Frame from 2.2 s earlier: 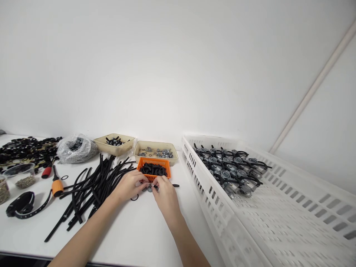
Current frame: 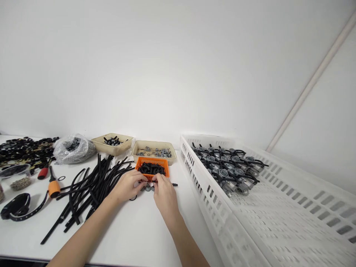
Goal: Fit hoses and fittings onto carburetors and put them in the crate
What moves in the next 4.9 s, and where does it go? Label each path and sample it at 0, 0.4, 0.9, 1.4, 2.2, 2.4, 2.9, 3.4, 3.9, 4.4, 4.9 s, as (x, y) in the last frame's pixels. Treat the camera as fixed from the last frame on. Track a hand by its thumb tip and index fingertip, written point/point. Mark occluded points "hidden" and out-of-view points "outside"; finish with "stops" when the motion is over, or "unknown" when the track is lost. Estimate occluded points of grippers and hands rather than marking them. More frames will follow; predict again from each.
grey metal fitting with curved spout: (147, 188) (147, 188) (147, 185) (147, 187) (148, 187) (148, 192) (149, 193) (147, 189) (148, 190) (148, 186) (147, 178)
grey fitting with black hose: (153, 187) (152, 188) (153, 183) (152, 183) (151, 183) (151, 183) (152, 184) (154, 184) (155, 183) (156, 180) (156, 177)
left hand: (145, 182)/(149, 183) (146, 181)/(148, 183) (149, 185)/(148, 185) (146, 185)/(150, 179) (147, 184)/(151, 178) (147, 184)/(151, 178) (149, 188)/(152, 178) (148, 187)/(152, 179) (148, 186)/(152, 178) (148, 180)/(148, 178) (144, 172)/(143, 170)
right hand: (159, 184)/(152, 182) (157, 183)/(152, 178) (159, 177)/(153, 173) (156, 178)/(149, 175) (156, 177)/(149, 175) (156, 177)/(149, 175) (157, 178)/(150, 175) (160, 177)/(155, 174) (163, 177)/(159, 173) (165, 175)/(162, 172) (165, 173)/(164, 172)

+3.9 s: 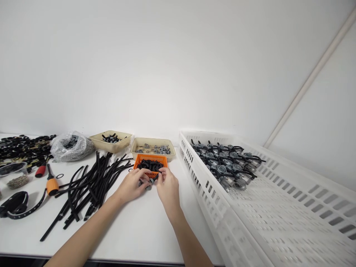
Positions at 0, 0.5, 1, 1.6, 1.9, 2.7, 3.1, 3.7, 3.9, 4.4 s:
grey metal fitting with curved spout: (147, 186) (148, 182) (146, 175) stops
grey fitting with black hose: (154, 179) (155, 176) (156, 173) (153, 172) (153, 174) (153, 173) (153, 174) (153, 175) (152, 174) (152, 171)
left hand: (147, 182)/(152, 175) (148, 177)/(148, 174) (144, 169)/(142, 167) (145, 169)/(141, 168) (145, 169)/(139, 168) (147, 172)/(143, 169) (149, 177)/(146, 165) stops
right hand: (162, 174)/(158, 170) (164, 171)/(162, 169) (164, 170)/(163, 169) (161, 167)/(162, 168) (158, 167)/(160, 169) (157, 167)/(160, 172) (158, 166)/(161, 171) (155, 170)/(158, 166) (154, 171)/(156, 163) (155, 172)/(154, 165)

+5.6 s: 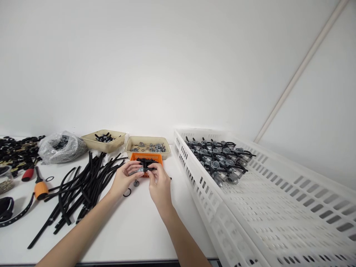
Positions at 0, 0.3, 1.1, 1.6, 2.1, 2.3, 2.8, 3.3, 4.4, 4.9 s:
grey metal fitting with curved spout: (141, 169) (140, 169) (141, 170) (141, 169) (141, 169) (141, 170) (139, 169) (140, 175) (157, 200) (157, 200)
grey fitting with black hose: (147, 170) (147, 169) (147, 170) (147, 169) (148, 170) (147, 170) (146, 168) (149, 173) (170, 205) (170, 204)
left hand: (143, 173)/(140, 164) (143, 172)/(139, 162) (143, 173)/(140, 163) (143, 173)/(140, 163) (143, 173)/(140, 163) (143, 173)/(140, 164) (142, 170)/(137, 163) (145, 177)/(144, 170) (160, 203)/(161, 193) (160, 203)/(160, 193)
right hand: (151, 171)/(148, 168) (151, 171)/(147, 169) (151, 172)/(148, 168) (151, 173)/(147, 169) (151, 172)/(147, 168) (151, 172)/(147, 168) (149, 171)/(150, 162) (154, 173)/(155, 165) (167, 201)/(161, 198) (165, 202)/(162, 199)

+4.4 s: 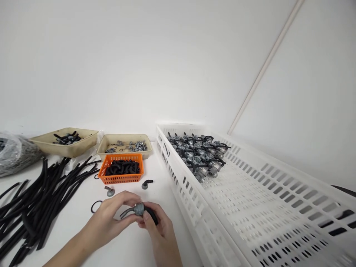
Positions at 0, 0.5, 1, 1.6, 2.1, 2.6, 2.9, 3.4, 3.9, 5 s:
grey fitting with black hose: (150, 212) (149, 212) (149, 213) (149, 214) (149, 215) (149, 216) (150, 217) (152, 219) stops
left hand: (138, 213)/(139, 200) (137, 213)/(138, 200) (137, 213)/(140, 202) (136, 213)/(140, 203) (137, 214)/(141, 205) (138, 216)/(142, 205) (139, 217)/(143, 206) (141, 219)/(147, 209) (141, 219)/(146, 208) (142, 224)/(144, 208)
right hand: (145, 209)/(139, 204) (143, 211)/(140, 206) (142, 212)/(139, 207) (141, 211)/(140, 206) (140, 212)/(139, 207) (140, 212)/(137, 207) (141, 212)/(137, 211) (142, 213)/(140, 211) (140, 213)/(138, 211) (142, 212)/(140, 213)

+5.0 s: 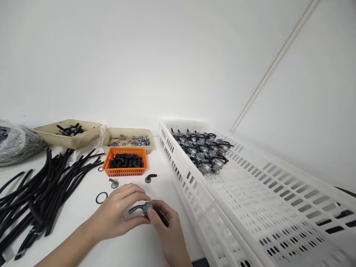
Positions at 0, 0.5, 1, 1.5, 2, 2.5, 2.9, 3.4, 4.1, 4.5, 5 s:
grey fitting with black hose: (158, 213) (156, 209) (155, 203) (156, 205) (155, 204) (155, 203) (156, 207) stops
left hand: (148, 217)/(151, 202) (144, 209)/(147, 201) (144, 204)/(145, 197) (146, 206)/(147, 196) (146, 207)/(145, 199) (144, 204)/(145, 197) (146, 207)/(147, 200) (146, 211)/(147, 200) stops
right hand: (148, 206)/(146, 206) (147, 204)/(145, 202) (149, 202)/(147, 198) (149, 203)/(147, 199) (148, 203)/(146, 199) (151, 201)/(149, 193) (149, 205)/(150, 193) (148, 206)/(150, 194) (148, 206)/(150, 193) (147, 206)/(146, 203) (147, 204)/(145, 204)

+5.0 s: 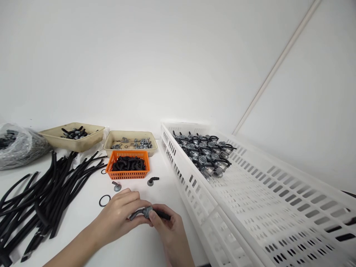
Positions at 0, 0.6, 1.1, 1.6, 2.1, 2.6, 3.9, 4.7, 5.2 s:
grey metal fitting with curved spout: (141, 212) (142, 209) (142, 210) (141, 211) (142, 212) (144, 209) (141, 207) (128, 183) (123, 180)
grey fitting with black hose: (159, 213) (159, 209) (159, 210) (159, 211) (160, 212) (162, 210) (157, 206) (143, 177) (139, 173)
left hand: (149, 216)/(150, 205) (150, 211)/(150, 202) (149, 211)/(150, 203) (149, 214)/(149, 204) (150, 216)/(150, 204) (150, 215)/(151, 202) (146, 209)/(147, 200) (136, 182)/(134, 183) (133, 177)/(131, 176)
right hand: (150, 208)/(148, 208) (156, 203)/(150, 201) (152, 210)/(152, 198) (151, 211)/(152, 197) (151, 210)/(153, 197) (154, 208)/(156, 195) (154, 209)/(155, 198) (154, 208)/(152, 202) (155, 208)/(152, 202)

